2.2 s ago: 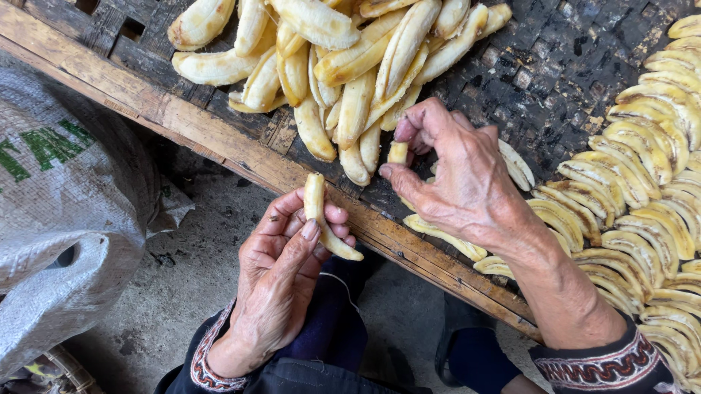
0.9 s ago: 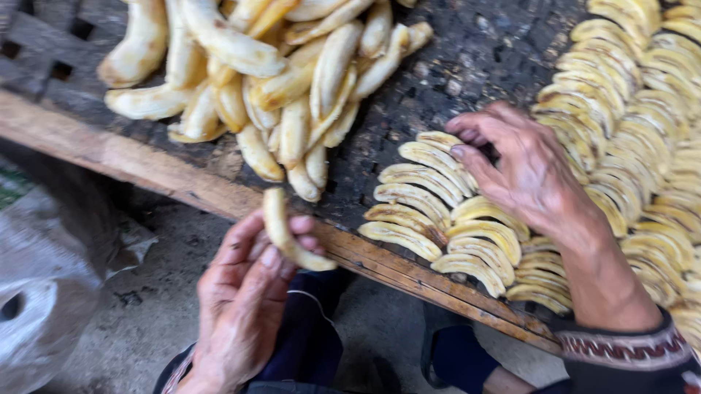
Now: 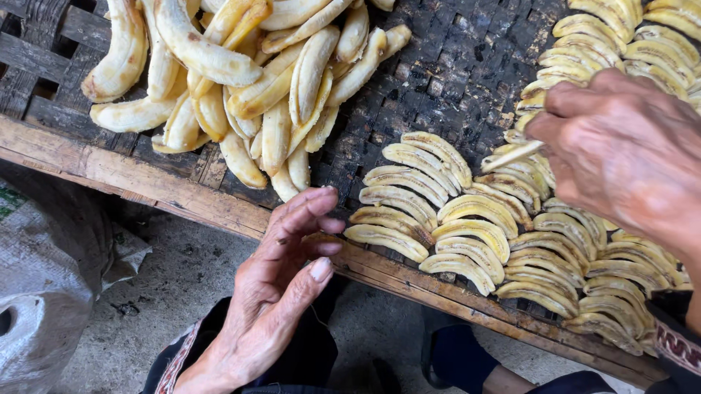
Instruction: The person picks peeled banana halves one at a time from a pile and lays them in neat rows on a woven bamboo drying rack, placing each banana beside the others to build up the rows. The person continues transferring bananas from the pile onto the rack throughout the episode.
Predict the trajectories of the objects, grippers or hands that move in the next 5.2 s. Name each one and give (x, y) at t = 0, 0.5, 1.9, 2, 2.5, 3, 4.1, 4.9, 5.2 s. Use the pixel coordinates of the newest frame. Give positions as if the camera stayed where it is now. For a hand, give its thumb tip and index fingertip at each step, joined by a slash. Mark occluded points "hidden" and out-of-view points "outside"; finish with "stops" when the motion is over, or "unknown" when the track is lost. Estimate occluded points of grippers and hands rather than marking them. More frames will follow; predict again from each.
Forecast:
peeled banana half: (513, 156) (460, 140) (453, 143) stops
peeled banana half: hidden hidden (352, 168) (353, 167) (400, 164) (458, 112) (450, 125) stops
peeled banana half: hidden hidden (336, 178) (342, 177) (382, 178) (355, 158) (474, 84) (480, 112) (480, 112)
left hand: (332, 265)/(334, 198) (305, 271)/(311, 216) (338, 171)/(342, 137) (349, 177)/(347, 142) (401, 187)/(404, 157) (371, 161)/(361, 115) (324, 142)/(298, 64) (309, 122)/(306, 49) (297, 110)/(298, 46)
right hand: (557, 155)/(538, 129) (456, 134)/(457, 110) (385, 164)/(356, 150) (386, 179)/(380, 139) (414, 191)/(411, 158) (465, 109)/(463, 99) (504, 87)/(511, 74) (357, 82)/(351, 60) (369, 76)/(365, 55)

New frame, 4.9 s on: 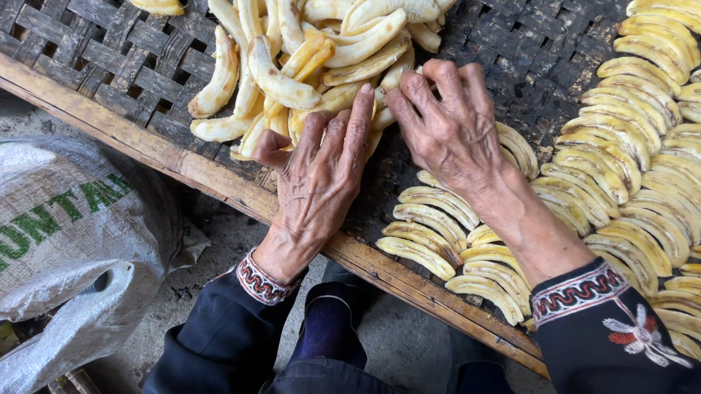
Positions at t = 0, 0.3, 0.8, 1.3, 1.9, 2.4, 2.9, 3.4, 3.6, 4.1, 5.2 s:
peeled banana half: (386, 116) (395, 112) (539, 109) (513, 125) (519, 128) (524, 130) stops
yellow banana half: hidden hidden (360, 109) (360, 127) (485, 143) (521, 107) (531, 112) stops
peeled banana half: hidden hidden (402, 120) (402, 120) (402, 120) (402, 120) (402, 119) (512, 117) (611, 97) (551, 91) (541, 100)
peeled banana half: hidden hidden hidden hidden hidden hidden hidden hidden (375, 131) (384, 131) (428, 137)
left hand: (356, 143)/(359, 83) (347, 132)/(352, 81) (346, 130)/(280, 75) (345, 140)/(303, 86) (427, 184)/(409, 114) (377, 142)/(384, 106) (366, 156)/(363, 107) (362, 156)/(367, 115) (367, 158)/(371, 110) (374, 159)/(376, 112) (420, 194)/(427, 138)
right hand: (402, 112)/(398, 93) (413, 107)/(411, 89) (540, 111)/(544, 98) (522, 120)/(524, 95) (481, 149)/(475, 131) (529, 110)/(529, 92) (413, 117)/(417, 89) (541, 99)/(536, 80) (645, 77)/(639, 55) (546, 84)/(547, 58) (442, 154)/(415, 147)

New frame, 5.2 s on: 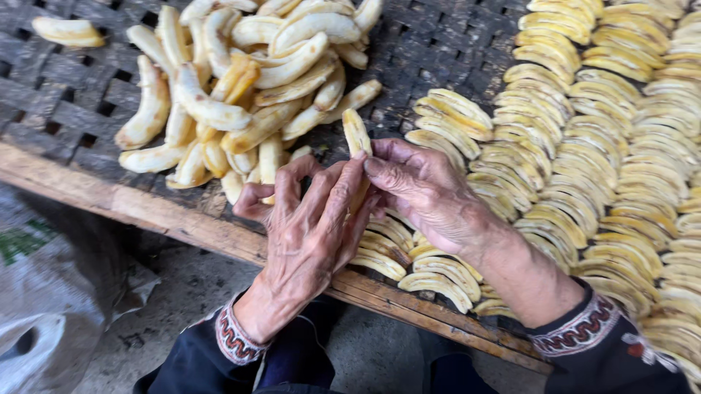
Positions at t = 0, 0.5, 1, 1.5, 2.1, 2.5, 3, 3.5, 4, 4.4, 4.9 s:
peeled banana half: (357, 148) (495, 64) (481, 76) (465, 89) stops
peeled banana half: hidden hidden (296, 173) (296, 173) (297, 187) (291, 172) (291, 176) (305, 215) (300, 220) (309, 210) (306, 216)
peeled banana half: hidden hidden hidden hidden hidden (304, 218) (303, 218) (320, 226) stops
left hand: (365, 202)/(361, 148) (356, 220)/(341, 157) (298, 199)/(275, 144) (292, 204)/(268, 152) (269, 203)/(235, 156) (293, 218)/(273, 173) (269, 217)/(242, 171) (277, 233)/(258, 185) (280, 237)/(261, 190) (287, 242)/(271, 196) (322, 247)/(301, 192)
right hand: (379, 162)/(355, 158) (507, 69)/(510, 59) (398, 113)/(393, 97) (332, 154)/(327, 136) (329, 188)/(309, 155) (343, 215)/(328, 185) (324, 183)/(310, 153) (344, 226)/(323, 191) (350, 250)/(310, 235) (345, 228)/(328, 180) (357, 223)/(340, 195)

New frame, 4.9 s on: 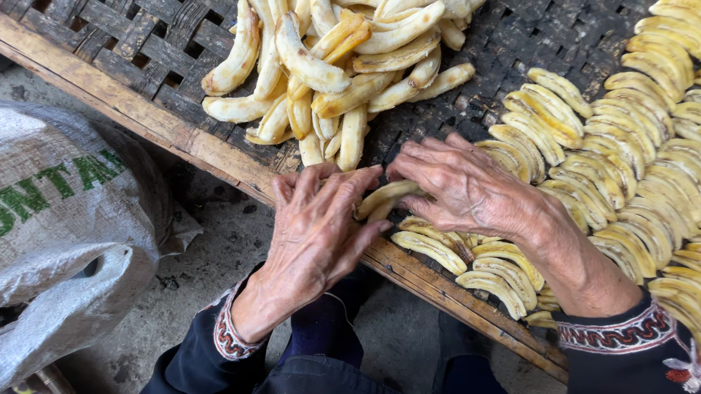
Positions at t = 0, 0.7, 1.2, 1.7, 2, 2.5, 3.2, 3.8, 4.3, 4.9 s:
peeled banana half: (386, 194) (430, 202) (465, 189) (565, 56) (563, 72) (571, 73) stops
peeled banana half: (389, 206) (432, 209) (426, 205) (407, 189) (414, 188) (374, 211) (379, 198) (623, 42) (571, 56) (567, 54)
left hand: (383, 228)/(376, 168) (414, 217)/(419, 139) (436, 201)/(460, 173) (385, 207)/(402, 152) (377, 207)/(411, 156) (352, 235)/(365, 147) (351, 233)/(342, 158) (346, 234)/(334, 171) (333, 239)/(324, 180) (336, 221)/(321, 162)
right hand: (412, 210)/(400, 178) (434, 212)/(435, 191) (443, 194)/(438, 176) (582, 63)/(597, 45) (580, 92)/(590, 80) (389, 216)/(374, 193) (394, 209)/(379, 182) (639, 40)/(640, 31) (591, 66)/(595, 46) (576, 67)/(582, 53)

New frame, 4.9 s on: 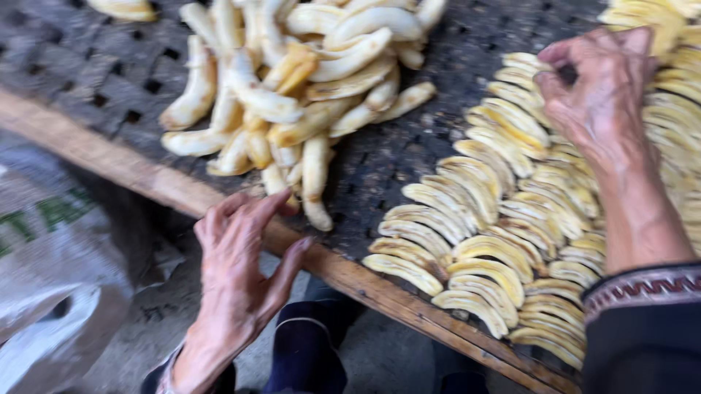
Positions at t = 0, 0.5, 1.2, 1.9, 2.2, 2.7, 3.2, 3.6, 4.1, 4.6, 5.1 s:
peeled banana half: (315, 175) (307, 193) (318, 196) (306, 208) (379, 173) (560, 32) (549, 58) stops
yellow banana half: hidden (311, 195) (316, 201) (227, 192) (286, 209) (350, 193) (387, 182) (505, 66) (539, 29) (557, 34) (557, 34)
peeled banana half: (406, 102) (406, 102) (406, 102) (406, 102) (406, 102) (406, 102) (406, 102) (406, 102) (406, 102) (406, 102) (408, 162)
left hand: (307, 247)/(284, 191) (309, 234)/(261, 172) (327, 218)/(315, 165) (269, 209)/(261, 171) (317, 230)/(305, 192) (348, 200)/(358, 186) (380, 190)/(373, 160) (372, 218)/(355, 159) (305, 239)/(301, 197) (311, 213)/(315, 175) (378, 223)/(388, 193)
right hand: (540, 77)/(544, 63) (337, 172)/(310, 157) (344, 205)/(333, 166) (343, 193)/(313, 177) (372, 185)/(363, 164) (577, 24)/(586, 13) (451, 152)/(433, 132) (532, 74)/(517, 67) (550, 30)/(549, 7) (370, 113)/(373, 48) (428, 182)/(433, 170)

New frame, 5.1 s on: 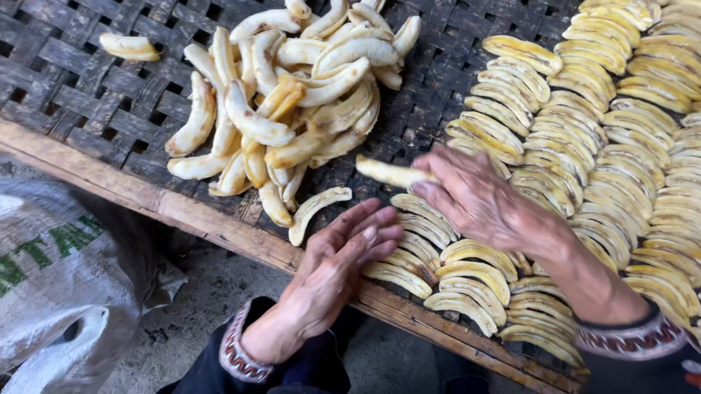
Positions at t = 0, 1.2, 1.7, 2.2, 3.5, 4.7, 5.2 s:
peeled banana half: (394, 174) (406, 219) (508, 42) (502, 35) hidden (522, 36) (522, 36)
peeled banana half: (392, 177) (391, 223) (327, 240) (326, 241) (530, 7) (529, 21) (529, 21)
peeled banana half: (313, 208) (313, 208) (313, 208) (313, 208) (313, 208) (316, 220) outside
left hand: (370, 233)/(379, 204) (391, 215)/(401, 207) (337, 214)/(345, 188) (323, 208)/(346, 194) (362, 176)/(354, 138) (302, 249)/(304, 195) (298, 255)/(264, 201)
right hand: (415, 192)/(420, 180) (413, 221)/(403, 206) (537, 52)/(527, 61) (517, 41)/(519, 38) outside (326, 237)/(323, 211) (534, 13)/(541, 10)

